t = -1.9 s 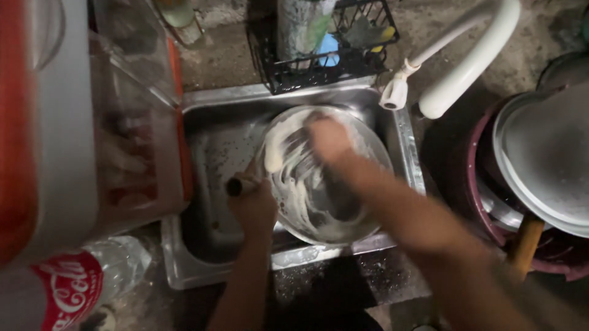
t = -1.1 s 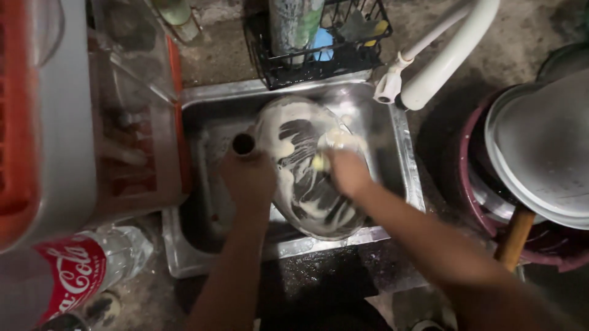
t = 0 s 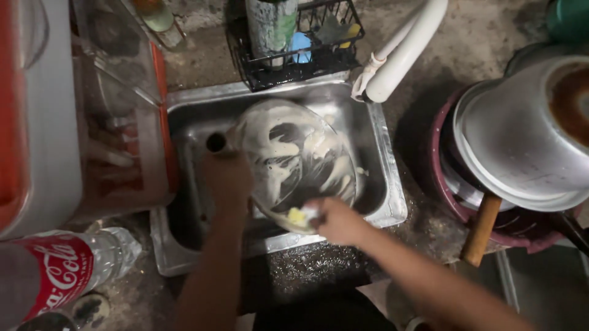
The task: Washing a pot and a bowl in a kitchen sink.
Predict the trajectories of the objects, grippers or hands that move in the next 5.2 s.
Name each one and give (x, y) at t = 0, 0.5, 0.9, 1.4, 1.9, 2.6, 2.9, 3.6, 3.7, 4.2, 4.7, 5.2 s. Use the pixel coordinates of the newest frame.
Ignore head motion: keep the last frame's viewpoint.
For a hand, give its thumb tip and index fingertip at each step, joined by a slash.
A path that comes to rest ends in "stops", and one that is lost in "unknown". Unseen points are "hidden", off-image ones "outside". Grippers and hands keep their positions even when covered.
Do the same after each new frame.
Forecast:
round metal pan with tube handle: (294, 165) (290, 164) (291, 163) (298, 157) (302, 154) (298, 155) (304, 157) (305, 165) (300, 162) (295, 164) (295, 166) (294, 169)
yellow sponge: (300, 217) (323, 172) (296, 188) (301, 195) (257, 185) (262, 208) (251, 174) (273, 102) (308, 104) (272, 203) (304, 113) (258, 158)
left hand: (239, 143)/(233, 150) (236, 148)/(228, 143) (234, 153)/(223, 136) (241, 159)/(230, 142) (221, 159)/(229, 145) (224, 159)/(222, 150) (230, 161)/(238, 156) (246, 178)/(236, 169) (245, 181)/(231, 157) (240, 174)/(225, 142) (240, 180)/(225, 146) (238, 178)/(225, 151)
right hand: (310, 220)/(305, 203) (316, 191)/(309, 176) (304, 209)/(302, 189) (298, 202)/(291, 187) (265, 198)/(251, 181) (256, 204)/(247, 188) (257, 191)/(249, 174) (275, 124)/(269, 108) (309, 121)/(305, 106) (277, 217)/(270, 210) (303, 128)/(303, 125) (272, 175)/(267, 158)

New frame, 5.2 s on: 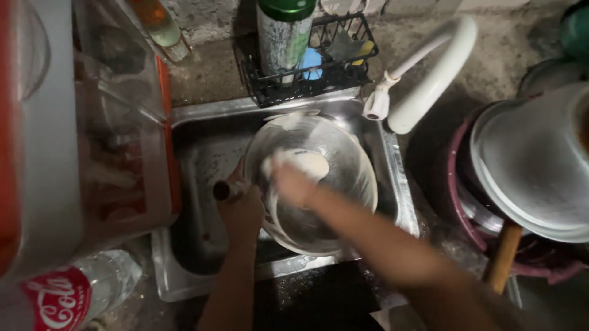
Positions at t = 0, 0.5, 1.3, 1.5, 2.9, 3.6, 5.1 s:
round metal pan with tube handle: (309, 184) (311, 188) (310, 177) (305, 181) (310, 183) (309, 175) (310, 211)
yellow sponge: (272, 168) (274, 196) (317, 148) (295, 216) (336, 160) (331, 185) (320, 241)
left hand: (254, 189)/(244, 162) (256, 195)/(245, 164) (251, 188)/(238, 157) (249, 189)/(238, 153) (254, 192)/(242, 164) (251, 190)/(242, 161) (257, 238)/(243, 216)
right hand: (285, 186)/(280, 169) (285, 210)/(274, 183) (324, 175)/(320, 162) (306, 219)/(289, 209) (344, 188)/(339, 169) (334, 199)/(332, 184) (326, 249)/(322, 247)

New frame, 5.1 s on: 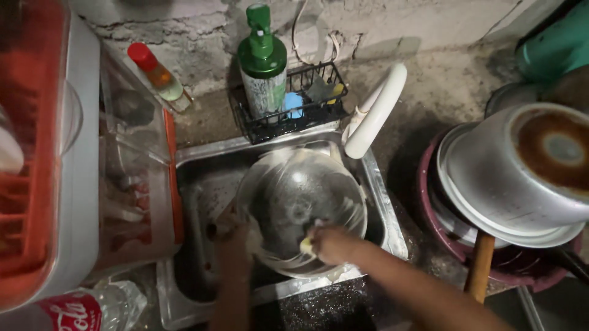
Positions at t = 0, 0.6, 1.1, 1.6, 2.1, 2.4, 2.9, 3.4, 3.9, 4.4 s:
round metal pan with tube handle: (301, 211) (303, 213) (303, 209) (304, 209) (323, 208) (329, 201) (330, 200) (330, 196) (327, 193) (335, 196)
yellow sponge: (309, 245) (228, 234) (224, 212) (244, 226) (308, 259) (308, 222) (300, 220) (291, 179) (328, 231) (344, 175)
left hand: (247, 224)/(240, 203) (244, 218)/(219, 198) (246, 217)/(227, 204) (244, 200)/(234, 191) (273, 201)/(265, 199) (279, 199)/(271, 186) (282, 193)/(276, 180) (283, 187)/(276, 170) (278, 185)/(269, 170) (273, 194)/(272, 189)
right hand: (313, 253)/(311, 251) (245, 266)/(244, 256) (222, 228)/(218, 212) (245, 235)/(237, 213) (312, 252)/(303, 238) (317, 238)/(315, 234) (319, 218)/(320, 215) (299, 189)/(297, 171) (335, 241)/(323, 226) (343, 183)/(344, 182)

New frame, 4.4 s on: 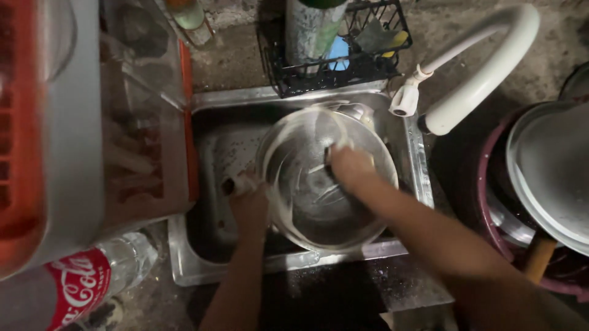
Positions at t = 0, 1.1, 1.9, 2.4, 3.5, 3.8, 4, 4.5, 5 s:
round metal pan with tube handle: (327, 179) (332, 181) (330, 187) (312, 184) (325, 179) (323, 175) (321, 175) (325, 175) (324, 181)
yellow sponge: (333, 156) (279, 130) (298, 127) (317, 147) (311, 157) (311, 203) (299, 158) (299, 138) (332, 142)
left hand: (261, 188)/(259, 183) (265, 187)/(257, 176) (260, 187)/(253, 182) (258, 206)/(257, 201) (266, 194)/(263, 193) (263, 196)/(259, 194) (267, 197)/(259, 194) (268, 195)/(252, 197) (266, 194)/(254, 190)
right hand: (334, 165)/(334, 164) (295, 145)/(291, 128) (309, 137)/(302, 130) (325, 153)/(322, 142) (321, 167)/(319, 161) (323, 212)/(318, 197) (309, 178)/(311, 164) (309, 151)/(306, 134) (339, 153)/(338, 137)

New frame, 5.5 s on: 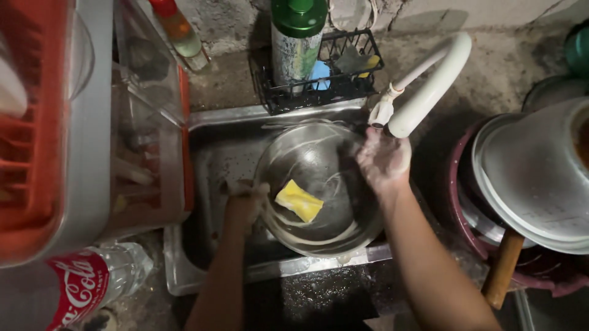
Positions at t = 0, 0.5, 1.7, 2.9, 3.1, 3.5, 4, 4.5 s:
round metal pan with tube handle: (319, 189) (319, 186) (319, 186) (273, 188) (255, 186) (226, 192) (241, 202) (246, 210)
yellow sponge: (299, 200) (300, 197) (338, 143) (298, 193) (310, 146) (312, 150) (312, 152) (305, 151)
left hand: (266, 188)/(264, 195) (323, 183)/(324, 177) (242, 190)/(237, 188) (219, 168)/(214, 161) (219, 166)/(209, 164) (230, 189)/(220, 209) (227, 182)/(216, 202) (193, 176)/(182, 174)
right hand: (390, 125)/(373, 126) (391, 121)/(405, 123) (338, 136)/(333, 138) (288, 207)/(292, 179) (297, 156)/(311, 137) (306, 159)/(301, 149) (311, 143)/(302, 152) (303, 140)/(297, 140)

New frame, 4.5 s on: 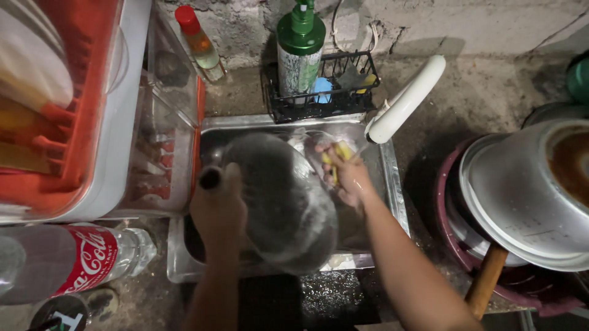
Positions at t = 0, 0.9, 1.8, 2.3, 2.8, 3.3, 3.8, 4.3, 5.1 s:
round metal pan with tube handle: (278, 202) (297, 189) (287, 184) (310, 215) (310, 215) (310, 215) (310, 215) (315, 195) (302, 189)
yellow sponge: (336, 158) (372, 159) (329, 159) (313, 117) (307, 95) (314, 107) (331, 181) (325, 181) (297, 196)
left hand: (234, 167)/(224, 166) (234, 200)/(229, 182) (223, 191)/(217, 179) (257, 192)/(253, 178) (280, 61)/(287, 58) (295, 72)/(300, 72) (244, 218)/(238, 216) (263, 198)/(258, 188) (253, 183)/(248, 187)
right hand: (334, 146)/(329, 147) (378, 136)/(367, 146) (349, 138)/(312, 138) (333, 96)/(300, 94) (322, 76)/(298, 68) (325, 93)/(303, 85) (338, 171)/(326, 169) (326, 199)/(321, 176) (309, 193)/(308, 191)

